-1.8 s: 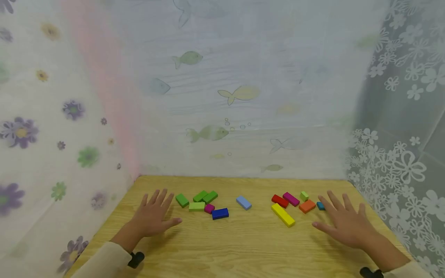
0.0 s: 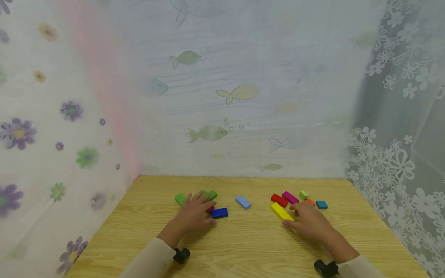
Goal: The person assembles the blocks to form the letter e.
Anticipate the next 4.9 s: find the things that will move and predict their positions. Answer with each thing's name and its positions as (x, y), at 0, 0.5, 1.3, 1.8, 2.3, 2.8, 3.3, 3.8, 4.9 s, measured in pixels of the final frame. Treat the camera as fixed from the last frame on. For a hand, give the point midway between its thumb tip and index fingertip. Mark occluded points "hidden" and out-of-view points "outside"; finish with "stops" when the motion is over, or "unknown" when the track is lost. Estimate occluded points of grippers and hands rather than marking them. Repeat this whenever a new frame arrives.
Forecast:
dark blue block: (220, 213) (219, 213) (220, 213) (223, 215) (223, 216) (227, 220) (231, 227) (235, 233) (237, 239)
long yellow block: (282, 213) (282, 213) (281, 213) (279, 214) (274, 217) (271, 221) (265, 229) (262, 233) (260, 239)
left hand: (213, 212) (217, 215) (217, 214) (219, 215) (219, 216) (223, 221) (227, 227) (230, 234) (232, 240)
right hand: (282, 217) (281, 221) (279, 219) (276, 219) (273, 220) (270, 223) (264, 230) (261, 234) (259, 240)

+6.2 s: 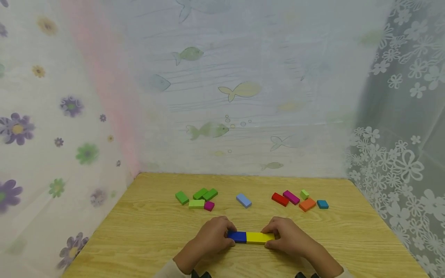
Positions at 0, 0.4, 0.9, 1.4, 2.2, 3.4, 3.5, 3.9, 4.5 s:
right hand: (259, 239) (259, 240) (258, 239) (258, 225) (269, 198) (273, 197) stops

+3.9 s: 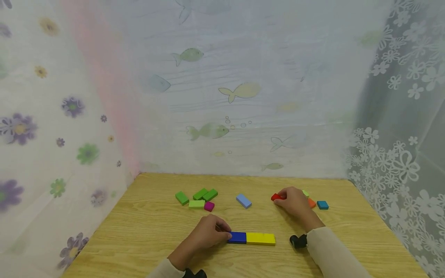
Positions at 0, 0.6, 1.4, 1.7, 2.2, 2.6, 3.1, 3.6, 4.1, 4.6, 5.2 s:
red block: (278, 198) (279, 197) (278, 208) (277, 213) (275, 219) (274, 224) stops
right hand: (273, 198) (275, 197) (274, 208) (273, 213) (271, 218) (270, 222) stops

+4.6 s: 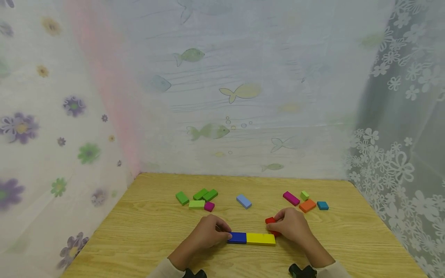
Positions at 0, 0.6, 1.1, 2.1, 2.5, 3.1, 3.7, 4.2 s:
right hand: (268, 224) (268, 224) (268, 225) (268, 224) (268, 220) (260, 206) (250, 197) (248, 198)

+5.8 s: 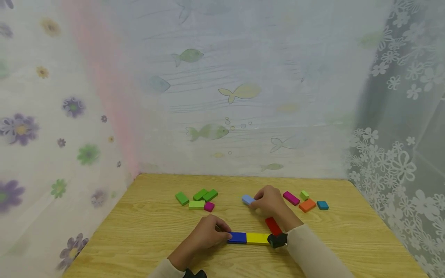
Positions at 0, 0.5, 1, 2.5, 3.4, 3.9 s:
light blue block: (250, 202) (255, 204) (260, 207) (260, 212) stops
right hand: (248, 204) (254, 206) (259, 209) (259, 216) stops

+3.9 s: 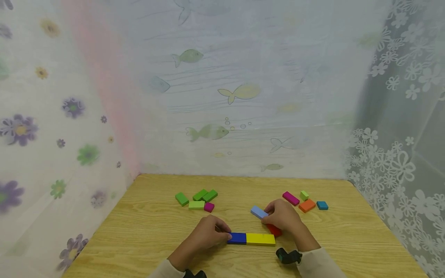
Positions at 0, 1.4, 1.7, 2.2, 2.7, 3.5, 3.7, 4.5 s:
right hand: (260, 217) (260, 217) (260, 218) (260, 218) (260, 217) (268, 202) (273, 198) (287, 196)

